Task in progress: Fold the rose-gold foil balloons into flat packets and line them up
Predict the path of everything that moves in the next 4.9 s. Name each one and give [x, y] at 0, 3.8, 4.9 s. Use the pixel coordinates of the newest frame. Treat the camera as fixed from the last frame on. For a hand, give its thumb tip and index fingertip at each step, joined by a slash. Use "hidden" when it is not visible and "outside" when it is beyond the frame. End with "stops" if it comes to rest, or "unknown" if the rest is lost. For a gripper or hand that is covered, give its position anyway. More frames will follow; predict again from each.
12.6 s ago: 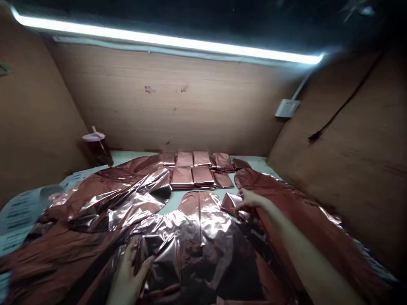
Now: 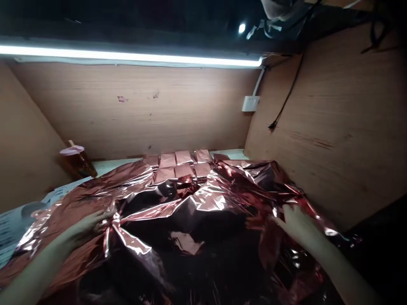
rose-gold foil balloon: [194, 233] [153, 256] [155, 242]
right hand: [269, 211]/[278, 209] [192, 255]/[168, 254] [187, 228]/[190, 233]

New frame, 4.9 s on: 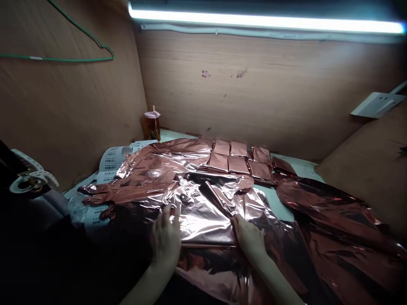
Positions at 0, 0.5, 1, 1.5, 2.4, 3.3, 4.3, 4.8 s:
rose-gold foil balloon: [205, 216] [209, 226] [198, 230] [207, 221] [222, 228] [216, 237] [211, 259] [208, 222]
left hand: [182, 222]/[184, 206] [214, 260]/[213, 223] [165, 248]/[178, 241] [174, 209]/[172, 216] [217, 238]/[212, 210] [206, 231]/[211, 214] [202, 256]/[214, 253] [197, 230]/[196, 218]
right hand: [235, 219]/[236, 225] [239, 243]/[228, 224] [247, 266]/[230, 252] [239, 223]/[247, 229] [242, 217]/[244, 205] [223, 255]/[213, 243] [230, 280]/[211, 261] [221, 227]/[219, 232]

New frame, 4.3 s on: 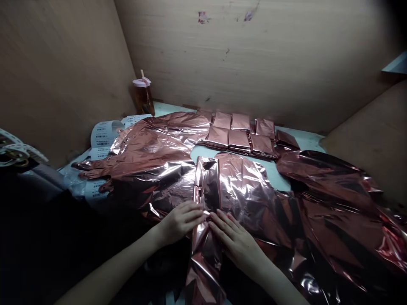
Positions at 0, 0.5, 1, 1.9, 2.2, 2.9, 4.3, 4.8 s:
rose-gold foil balloon: [207, 225] [205, 194] [203, 193] [207, 204] [209, 200] [211, 203] [206, 194] [208, 195]
left hand: [198, 222]/[209, 219] [193, 201]/[192, 190] [193, 209]/[205, 192] [202, 181]/[203, 173] [205, 209]/[216, 195] [192, 227]/[203, 216] [196, 203]/[193, 190] [208, 195]/[214, 182]
right hand: [224, 240]/[207, 226] [217, 198]/[216, 203] [208, 187]/[211, 181] [210, 231]/[210, 200] [211, 229]/[210, 200] [220, 227]/[207, 213] [216, 191]/[214, 196] [213, 188]/[214, 179]

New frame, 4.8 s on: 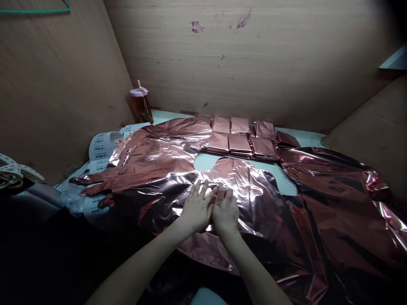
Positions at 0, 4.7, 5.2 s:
rose-gold foil balloon: [248, 208] [206, 173] [230, 201]
left hand: [213, 203]/[218, 189] [133, 126]/[128, 131] unknown
right hand: [217, 195]/[218, 186] [254, 117]/[257, 119] [386, 193]/[397, 205]

